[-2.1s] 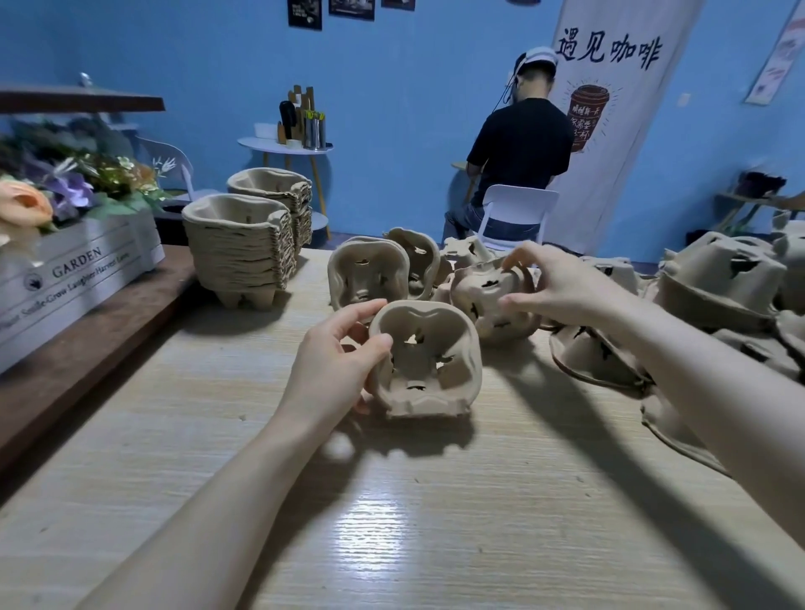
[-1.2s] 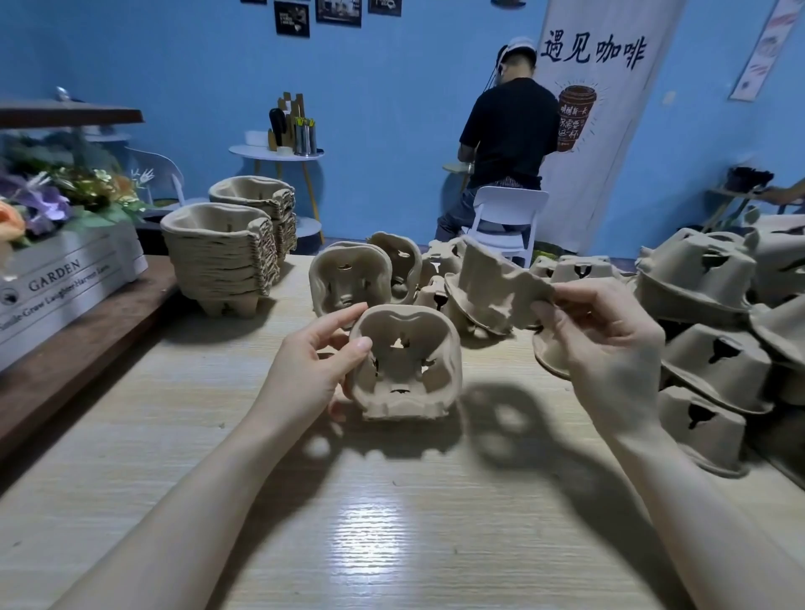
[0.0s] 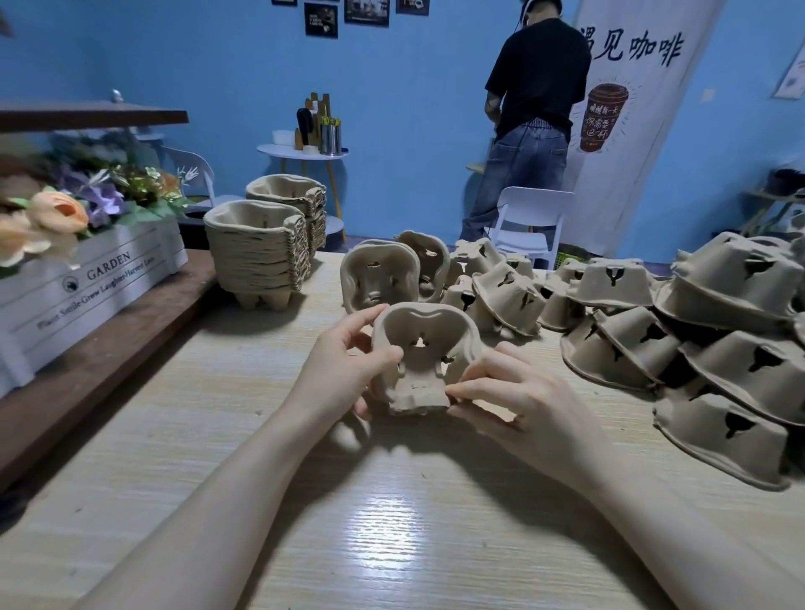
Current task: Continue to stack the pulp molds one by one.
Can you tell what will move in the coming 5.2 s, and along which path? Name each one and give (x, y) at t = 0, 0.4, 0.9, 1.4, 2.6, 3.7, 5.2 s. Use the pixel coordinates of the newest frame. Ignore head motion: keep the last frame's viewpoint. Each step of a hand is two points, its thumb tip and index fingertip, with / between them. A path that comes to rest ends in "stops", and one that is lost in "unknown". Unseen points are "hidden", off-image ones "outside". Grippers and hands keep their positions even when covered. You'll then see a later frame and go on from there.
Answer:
nested stack of pulp molds: (421, 361) (393, 351) (342, 336) (344, 336) (386, 354) (353, 333) (381, 362)
brown pulp cup holder: (380, 277) (380, 277) (380, 277) (397, 274) (391, 344) hidden hidden
brown pulp cup holder: hidden hidden hidden (335, 256) (335, 256) (367, 263) (369, 344)
left hand: (397, 349)/(393, 306) (360, 344)/(362, 300) (313, 329)/(315, 288) (317, 330)/(318, 292) (345, 300)/(361, 297) (324, 314)/(331, 287) (344, 293)/(373, 286)
right hand: (453, 397)/(449, 388) (504, 334)/(506, 359) (416, 241)/(425, 256) (421, 251)/(425, 253) (426, 304)/(430, 312) (406, 267)/(408, 252) (375, 295)/(374, 284)

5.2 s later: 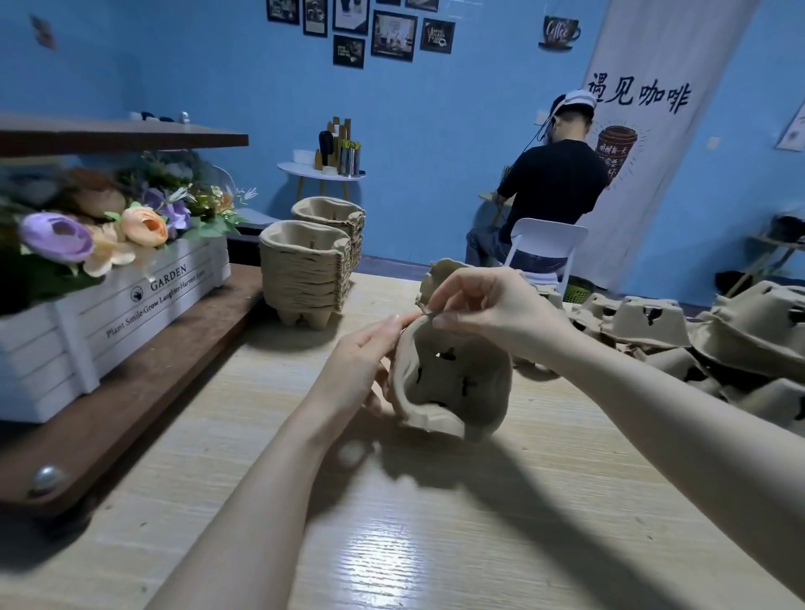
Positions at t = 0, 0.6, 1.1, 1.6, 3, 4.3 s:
nested stack of pulp molds: (438, 390) (440, 373) (436, 371) (441, 370) (455, 392) (486, 387)
brown pulp cup holder: (441, 279) (441, 279) (454, 290) (446, 288) (482, 380) hidden
left hand: (404, 319)/(432, 314) (409, 347)/(411, 306) (399, 341)/(402, 307) (405, 339)/(411, 307) (415, 324)/(446, 320) (456, 378)/(458, 322)
right hand: (433, 323)/(432, 313) (483, 356)/(485, 340) (490, 282)/(494, 268) (480, 276)/(481, 275) (458, 323)/(450, 307) (533, 354)/(550, 343)

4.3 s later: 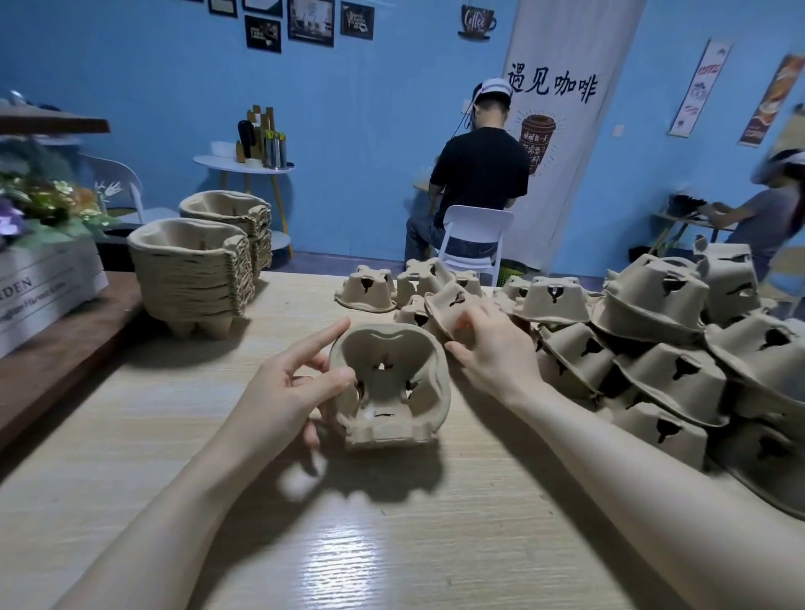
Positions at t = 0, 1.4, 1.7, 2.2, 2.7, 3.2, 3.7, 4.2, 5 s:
nested stack of pulp molds: (387, 385) (380, 404) (388, 397) (397, 392) (390, 390) (336, 369) stops
brown pulp cup holder: (454, 309) (436, 331) (399, 376) (401, 383) (393, 388) hidden hidden hidden hidden
brown pulp cup holder: (418, 316) (418, 316) (418, 316) (418, 316) (418, 316) (426, 333) (420, 318) (441, 325) (469, 366)
left hand: (353, 379)/(357, 318) (357, 379)/(358, 321) (360, 375)/(360, 324) (343, 359)/(362, 323) (370, 383)/(359, 321) (297, 352)/(300, 308) stops
right hand: (448, 343)/(463, 330) (485, 316)/(469, 309) (456, 351)/(453, 339) (455, 371)/(452, 354) (448, 380)/(446, 357) (427, 308)/(431, 283) (422, 310)/(430, 273) (443, 347)/(465, 274) (490, 374)/(491, 346)

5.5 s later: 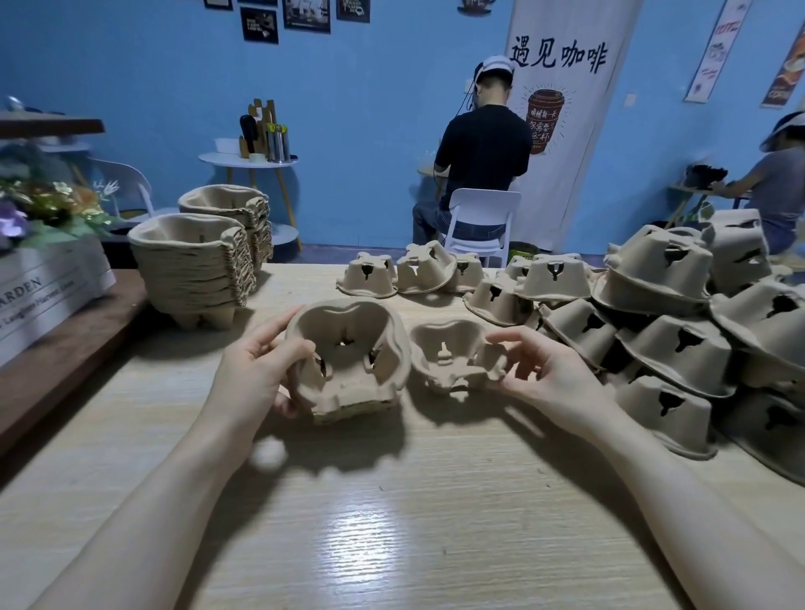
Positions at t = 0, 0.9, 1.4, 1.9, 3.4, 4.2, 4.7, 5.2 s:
nested stack of pulp molds: (347, 358) (381, 401) (382, 364) (389, 362) (477, 367) (474, 366) (469, 368) (448, 362)
brown pulp cup holder: (455, 356) (387, 347) (383, 354) (389, 359) hidden hidden hidden hidden
brown pulp cup holder: (662, 263) (662, 263) (662, 263) (662, 263) (662, 263) (649, 274) (641, 238) (568, 369)
left hand: (310, 342)/(309, 304) (336, 346)/(344, 309) (333, 343)/(344, 308) (360, 339)/(354, 301) (460, 360)/(440, 302) (455, 368)/(440, 306) (455, 362)/(433, 303) (410, 353)/(407, 301)
right hand: (493, 380)/(482, 343) (435, 383)/(436, 382) (436, 367)/(433, 326) (443, 357)/(433, 334) (661, 233)/(676, 227) (631, 265)/(634, 242) (638, 248)/(652, 183) (571, 397)/(587, 310)

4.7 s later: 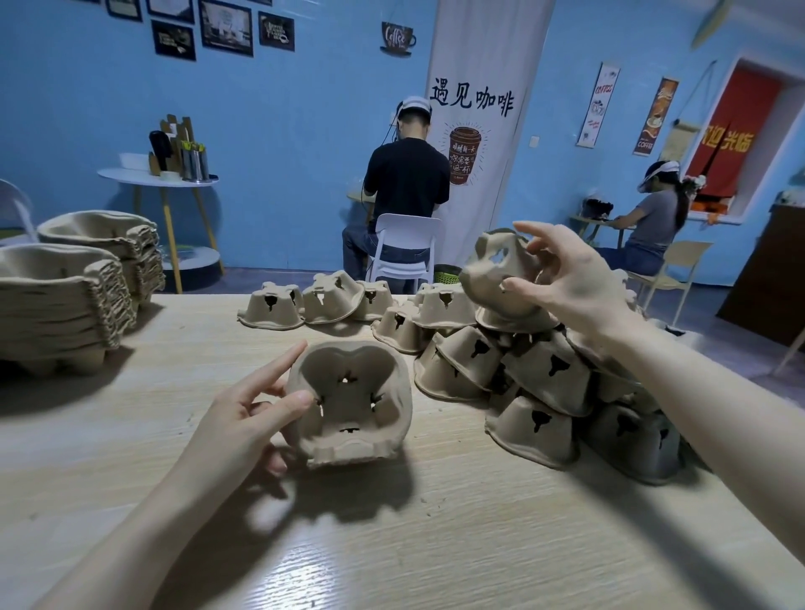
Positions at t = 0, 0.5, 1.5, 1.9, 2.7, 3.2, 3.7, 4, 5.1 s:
nested stack of pulp molds: (348, 404) (335, 397) (335, 438) (337, 408) (335, 397) (334, 397) (335, 398) (335, 398) (333, 432)
brown pulp cup holder: (506, 273) (436, 401) (338, 384) (334, 395) hidden hidden hidden hidden hidden
brown pulp cup holder: (516, 317) (516, 317) (516, 317) (516, 317) (515, 307) (514, 295) (459, 353) (442, 416) (338, 389)
left hand: (331, 400)/(314, 340) (295, 391)/(292, 337) (291, 382)/(299, 346) (283, 372)/(300, 344) (295, 384)/(293, 335) (305, 381)/(294, 333) (293, 384)/(292, 334) (293, 385)/(293, 337) (277, 368)/(297, 346)
right hand: (507, 281)/(514, 224) (445, 425)/(457, 341) (399, 403)/(398, 403) (385, 429)/(381, 426) (509, 277)/(519, 247) (512, 293)/(513, 246) (486, 379)/(489, 297) (469, 427)/(459, 383) (395, 415)/(389, 409)

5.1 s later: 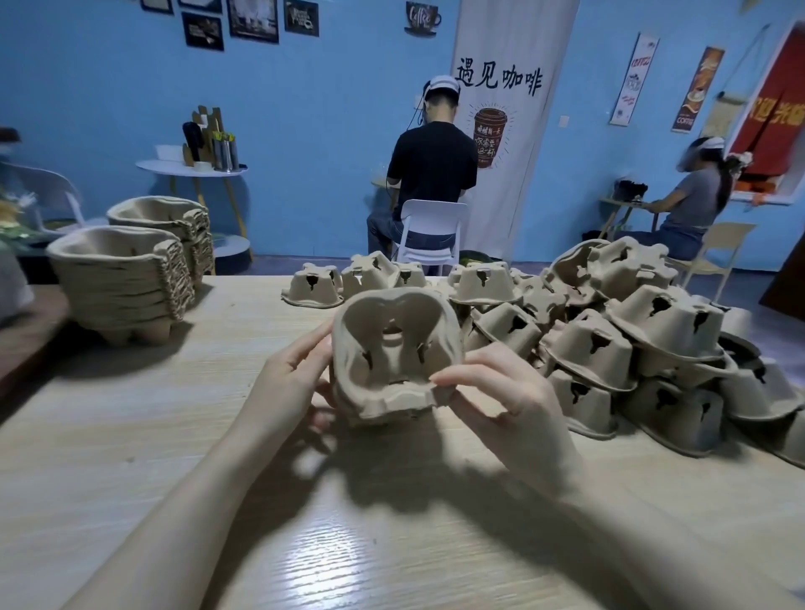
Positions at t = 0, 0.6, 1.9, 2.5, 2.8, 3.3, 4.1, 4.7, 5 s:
nested stack of pulp molds: (384, 396) (390, 373) (387, 366) (388, 367) (388, 367) (388, 366) (389, 366) (377, 400) (377, 406)
brown pulp cup holder: (396, 351) (396, 369) hidden hidden hidden hidden hidden hidden hidden
brown pulp cup holder: (591, 350) (591, 350) (582, 351) (525, 377) (497, 431) (499, 389) (523, 339) (408, 344) (404, 343)
left hand: (331, 337)/(349, 316) (347, 336)/(357, 314) (344, 343)/(349, 310) (347, 343)/(352, 307) (346, 344)/(350, 307) (345, 341)/(348, 307) (344, 338)/(348, 305) (336, 341)/(350, 314) (335, 340)/(350, 316)
right hand: (445, 378)/(438, 374) (440, 413)/(420, 374) (586, 335)/(569, 313) (522, 370)/(518, 354) (478, 414)/(468, 391) (495, 406)/(514, 319) (549, 354)/(562, 338) (474, 361)/(467, 348) (466, 375)/(460, 355)

